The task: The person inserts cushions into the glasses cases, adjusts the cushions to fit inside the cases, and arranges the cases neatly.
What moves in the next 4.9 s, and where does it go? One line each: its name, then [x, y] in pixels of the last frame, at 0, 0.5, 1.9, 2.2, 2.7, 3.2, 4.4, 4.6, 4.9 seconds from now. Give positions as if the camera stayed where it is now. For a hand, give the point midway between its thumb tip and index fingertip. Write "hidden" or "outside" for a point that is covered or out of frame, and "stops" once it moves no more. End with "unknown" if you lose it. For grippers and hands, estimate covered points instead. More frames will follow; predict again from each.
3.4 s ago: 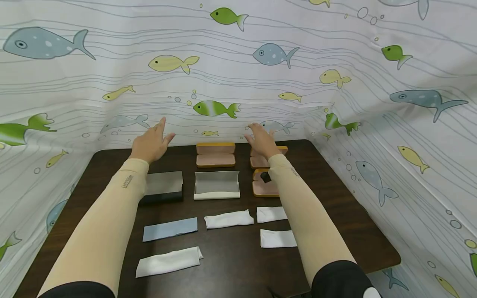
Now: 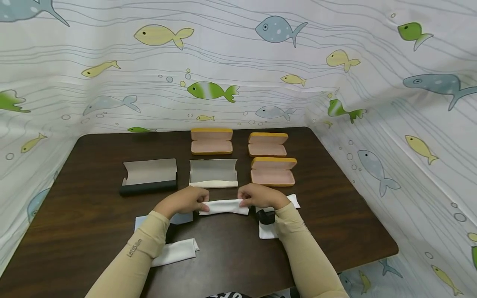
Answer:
folded white cloth: [224, 207] [223, 205] [223, 203] [222, 202] [222, 199] [220, 196] [215, 183] [215, 178] [213, 176]
left hand: [200, 209] [200, 208] [199, 207] [199, 207] [200, 203] [198, 199] [191, 181] [192, 178] [191, 176]
right hand: [237, 207] [235, 201] [234, 201] [234, 200] [233, 197] [230, 190] [227, 179] [226, 174] [224, 173]

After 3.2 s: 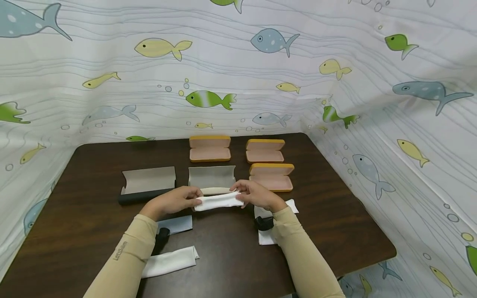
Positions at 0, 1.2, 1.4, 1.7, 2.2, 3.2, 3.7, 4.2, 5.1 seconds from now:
folded white cloth: [219, 201] [214, 188] [213, 184] stops
left hand: [197, 205] [190, 187] [191, 184] [190, 182] [189, 182] [190, 185] [190, 188] [187, 170] [190, 177]
right hand: [229, 195] [226, 184] [225, 180] [223, 178] [222, 178] [222, 184] [222, 186] [223, 170] [225, 170]

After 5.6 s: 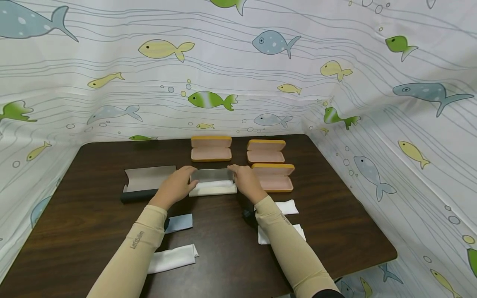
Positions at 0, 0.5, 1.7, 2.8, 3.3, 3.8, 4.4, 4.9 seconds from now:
left hand: [192, 177] [191, 177] [188, 181] [189, 192] [190, 192] [191, 191] [185, 189] [163, 199]
right hand: [226, 170] [227, 170] [226, 177] [226, 186] [224, 188] [224, 186] [224, 186] [217, 187]

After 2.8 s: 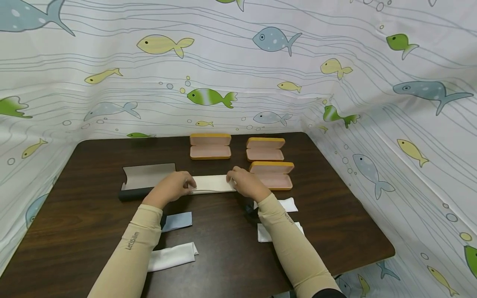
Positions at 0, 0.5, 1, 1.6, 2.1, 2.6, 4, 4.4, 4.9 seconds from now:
folded light blue cloth: [175, 221] [175, 221] [175, 221] [175, 221] [175, 221] [175, 221] [158, 223] [155, 220] [159, 212]
left hand: [189, 191] [190, 190] [190, 189] [184, 187] [162, 197] [142, 211] [138, 224] [139, 222] [145, 212]
right hand: [226, 185] [223, 186] [223, 185] [223, 184] [217, 185] [189, 205] [183, 215] [184, 214] [186, 203]

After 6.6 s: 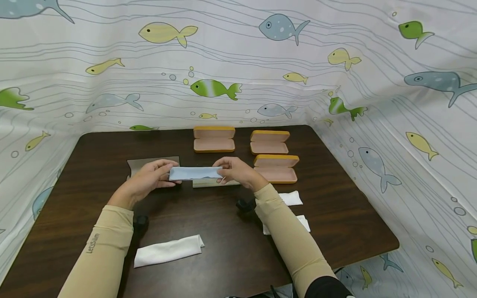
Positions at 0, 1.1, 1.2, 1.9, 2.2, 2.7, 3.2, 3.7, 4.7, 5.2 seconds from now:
folded light blue cloth: [196, 173] [202, 167] [202, 166] [203, 166] [203, 165] [204, 164] [206, 160] [209, 158] [213, 154] [214, 153]
left hand: [170, 165] [172, 161] [173, 160] [172, 162] [173, 162] [173, 160] [175, 155] [176, 154] [183, 150] [186, 149]
right hand: [210, 170] [217, 163] [217, 163] [218, 161] [219, 161] [221, 158] [224, 155] [227, 152] [232, 150] [230, 150]

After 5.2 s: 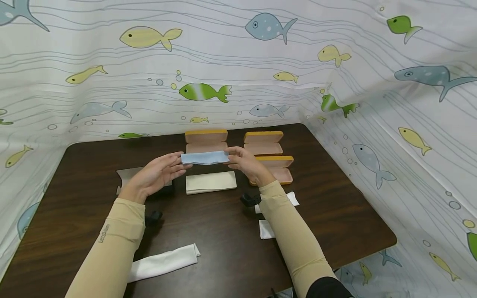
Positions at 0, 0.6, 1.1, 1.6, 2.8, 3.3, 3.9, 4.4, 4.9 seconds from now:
folded light blue cloth: [205, 157] [204, 153] [203, 148] [203, 146] [204, 148] stops
left hand: [176, 155] [175, 149] [175, 145] [174, 141] [180, 142] [182, 144] [180, 138] [184, 132] [183, 135]
right hand: [222, 154] [220, 149] [218, 143] [217, 139] [217, 141] [218, 141] [218, 138] [222, 136] [220, 131]

